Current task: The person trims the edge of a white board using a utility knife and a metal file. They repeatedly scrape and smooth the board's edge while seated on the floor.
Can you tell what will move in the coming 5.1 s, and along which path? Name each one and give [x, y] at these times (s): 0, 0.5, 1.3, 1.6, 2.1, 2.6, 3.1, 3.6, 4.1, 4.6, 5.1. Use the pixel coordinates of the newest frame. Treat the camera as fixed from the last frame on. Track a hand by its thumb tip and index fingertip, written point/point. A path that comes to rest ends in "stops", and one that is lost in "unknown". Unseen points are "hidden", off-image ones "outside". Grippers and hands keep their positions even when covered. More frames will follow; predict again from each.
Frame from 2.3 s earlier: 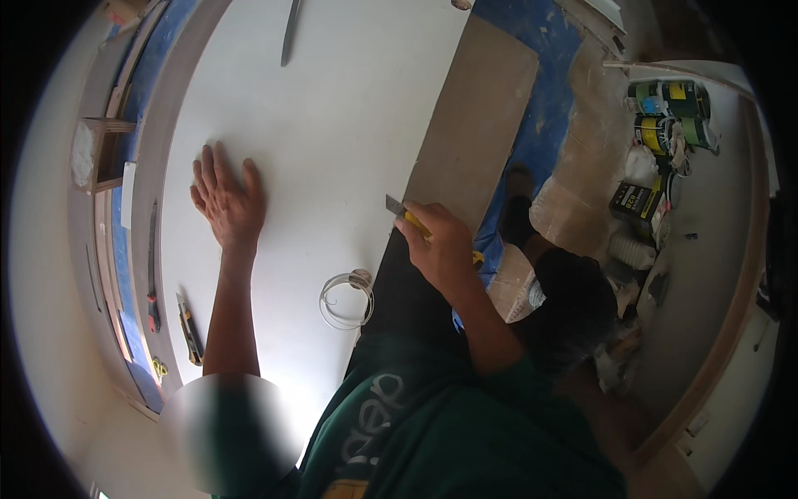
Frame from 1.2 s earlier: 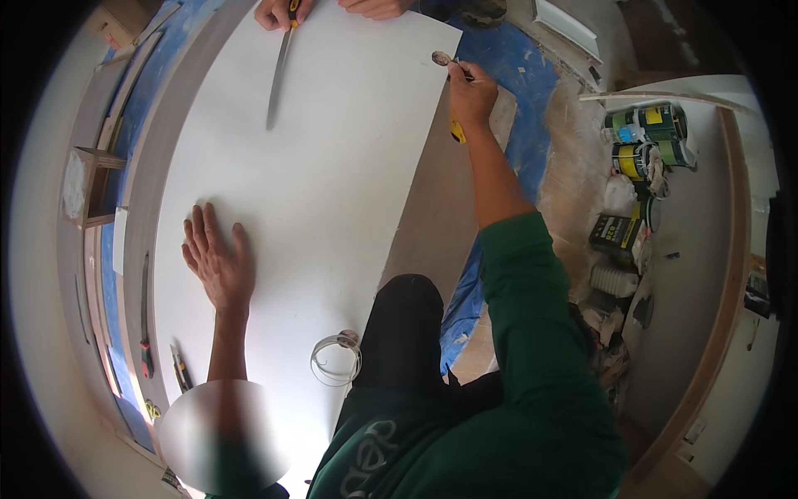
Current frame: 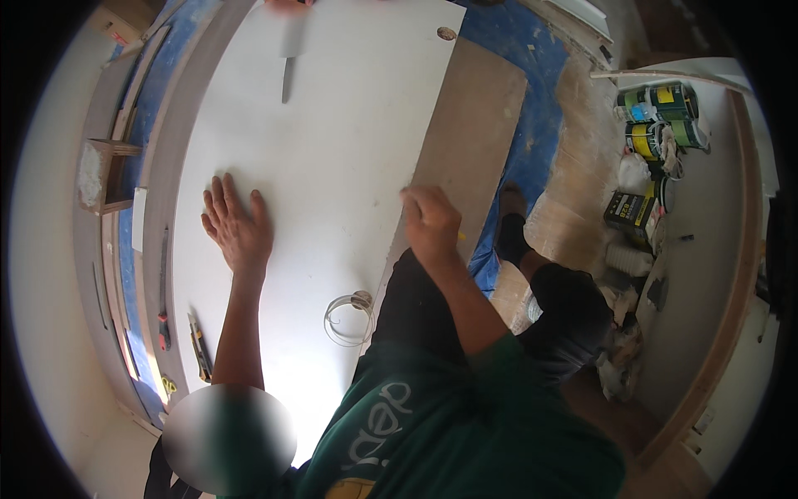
yellow utility knife: [439, 218] [443, 214] [482, 41] [443, 219] [473, 106] [434, 224] [456, 158] [509, 313] [563, 282] [555, 272] [527, 266]
right hand: [410, 189]/[409, 188] [410, 186]/[411, 184] [464, 18]/[468, 21] [411, 191]/[412, 187] [450, 80]/[453, 82] [406, 195]/[410, 191] [426, 127]/[431, 127] [530, 252]/[520, 248] [571, 231]/[555, 221] [561, 228]/[551, 212] [524, 209]/[514, 207]

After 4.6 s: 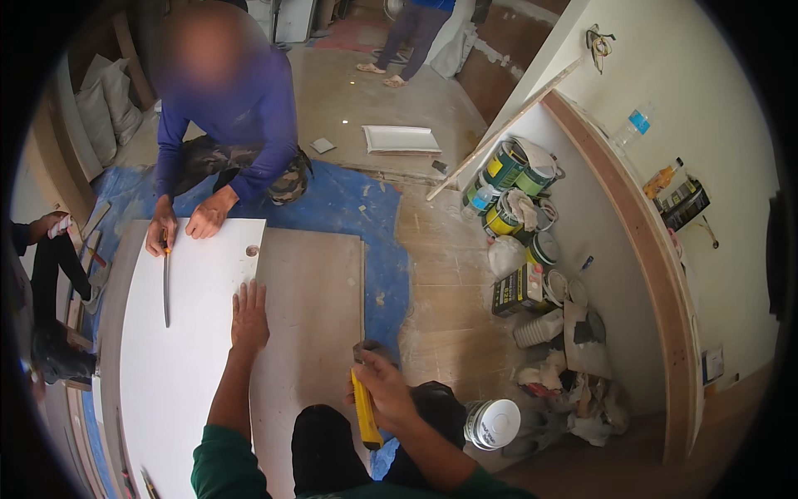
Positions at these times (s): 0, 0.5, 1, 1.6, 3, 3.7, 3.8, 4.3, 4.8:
yellow utility knife: [364, 402] [314, 408] [213, 408] [181, 409] stops
metal file with red and black handle: [123, 455] [123, 455] [123, 455] [123, 455] [297, 381] [312, 369] [313, 367] [307, 446] [301, 430]
left hand: [259, 318]/[262, 288] [288, 422]/[278, 400] [196, 470]/[185, 464] [124, 469]/[113, 463] [282, 447]/[257, 426] [263, 461]/[247, 442] [267, 463]/[253, 449] [215, 460]/[200, 449] [209, 459]/[195, 449]
right hand: [360, 366]/[355, 356] [310, 367]/[309, 368] [197, 378]/[203, 376] [246, 415]/[242, 408] [290, 401]/[294, 389] [321, 385]/[317, 373] [318, 382]/[313, 372] [312, 451]/[308, 445] [300, 435]/[296, 427]

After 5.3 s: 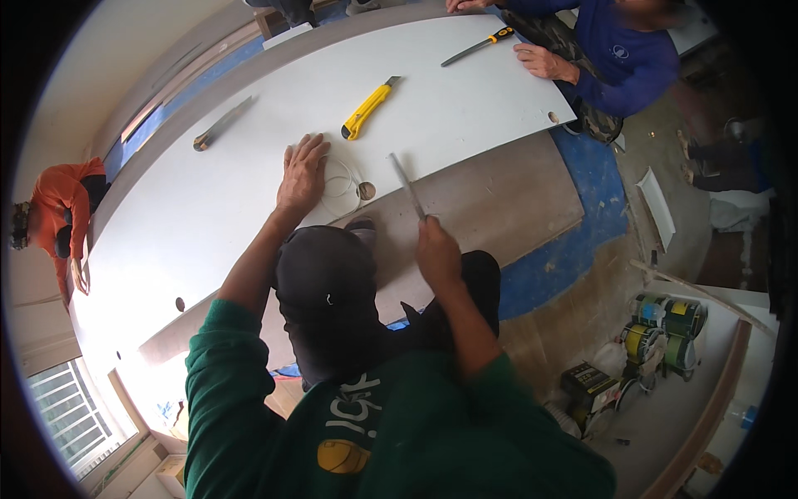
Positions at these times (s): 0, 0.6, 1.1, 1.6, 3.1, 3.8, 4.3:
metal file with red and black handle: [421, 215] [495, 190] [455, 255] [469, 265] [472, 170] [436, 246] [440, 224]
left hand: [323, 160]/[326, 143] [312, 150]/[322, 138] [376, 200]/[385, 155] [375, 219]/[388, 177] [365, 170]/[378, 149] [398, 153]/[410, 132] [393, 144]/[403, 123]
right hand: [427, 220]/[432, 226] [495, 193]/[495, 196] [469, 251]/[460, 250] [481, 256]/[473, 258] [470, 184]/[472, 191] [445, 239]/[451, 245] [447, 218]/[455, 224]

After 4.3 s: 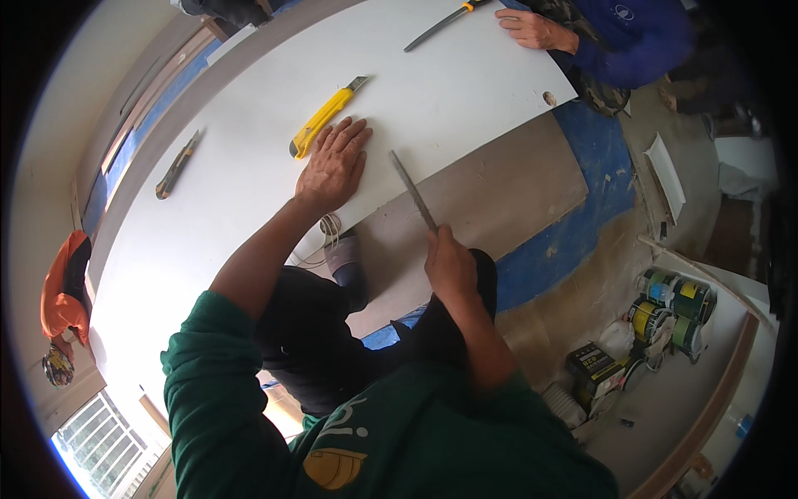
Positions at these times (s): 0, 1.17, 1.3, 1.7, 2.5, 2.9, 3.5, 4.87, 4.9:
metal file with red and black handle: [430, 222] [449, 198] [471, 171] [459, 182] [450, 201] [440, 214] [703, 158] [464, 264] [465, 263]
left hand: [361, 154]/[369, 128] [360, 152]/[367, 130] [361, 152]/[367, 130] [359, 153]/[366, 131] [360, 153]/[365, 124] [363, 157]/[368, 128] [403, 185]/[429, 153] [448, 214]/[451, 190] [452, 209]/[454, 183]
right hand: [431, 230]/[441, 234] [442, 217]/[450, 224] [461, 192]/[468, 201] [455, 196]/[462, 206] [455, 204]/[465, 211] [449, 218]/[456, 228] [713, 148]/[695, 134] [456, 259]/[454, 268] [457, 258]/[455, 267]

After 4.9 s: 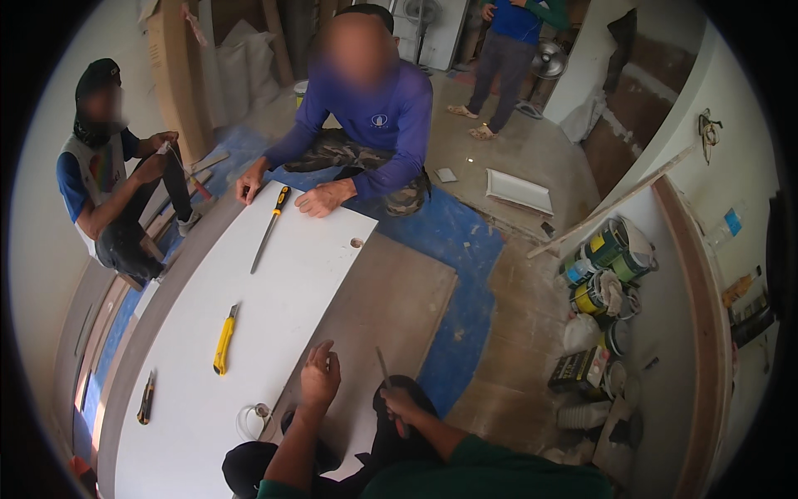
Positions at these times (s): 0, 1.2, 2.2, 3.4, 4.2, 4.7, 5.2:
metal file with red and black handle: [389, 392] [385, 390] [390, 390] [388, 390] [392, 380] [351, 375] [353, 341]
left hand: [337, 363]/[328, 346] [327, 342]/[332, 320] [324, 337]/[315, 306] [372, 252]/[378, 240] [342, 341]/[341, 322] [270, 332]/[261, 320] [274, 335]/[260, 321]
right hand: [380, 393]/[384, 399] [376, 390]/[378, 401] [385, 387]/[383, 398] [381, 396]/[380, 403] [390, 378]/[382, 381] [359, 384]/[363, 382] [355, 347]/[363, 348]

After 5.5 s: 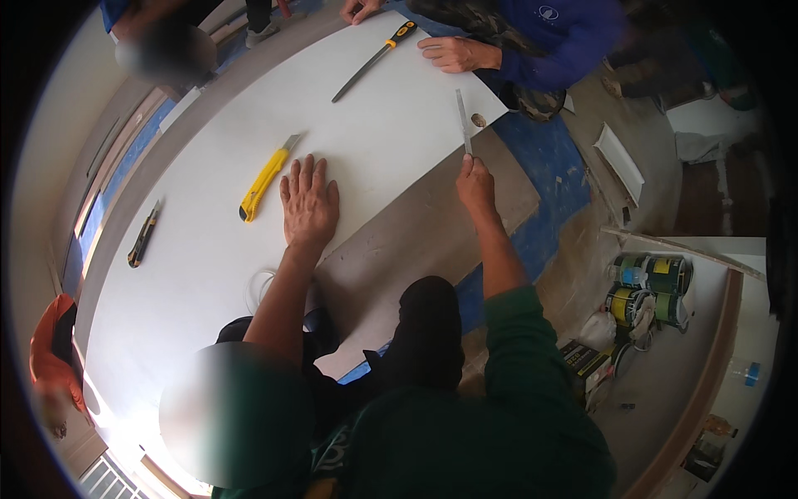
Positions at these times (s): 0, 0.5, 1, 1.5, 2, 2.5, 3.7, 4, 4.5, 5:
metal file with red and black handle: [469, 152] [433, 177] [452, 177] [484, 153] [483, 154] [506, 150] [419, 174] [369, 146] [334, 134] [320, 151]
right hand: [454, 167]/[455, 179] [433, 191]/[439, 202] [453, 186]/[457, 199] [487, 151]/[489, 162] [487, 155]/[488, 166] [500, 153]/[497, 167] [414, 177]/[417, 176] [363, 142]/[373, 136] [337, 148]/[341, 132] [343, 199]/[343, 176]

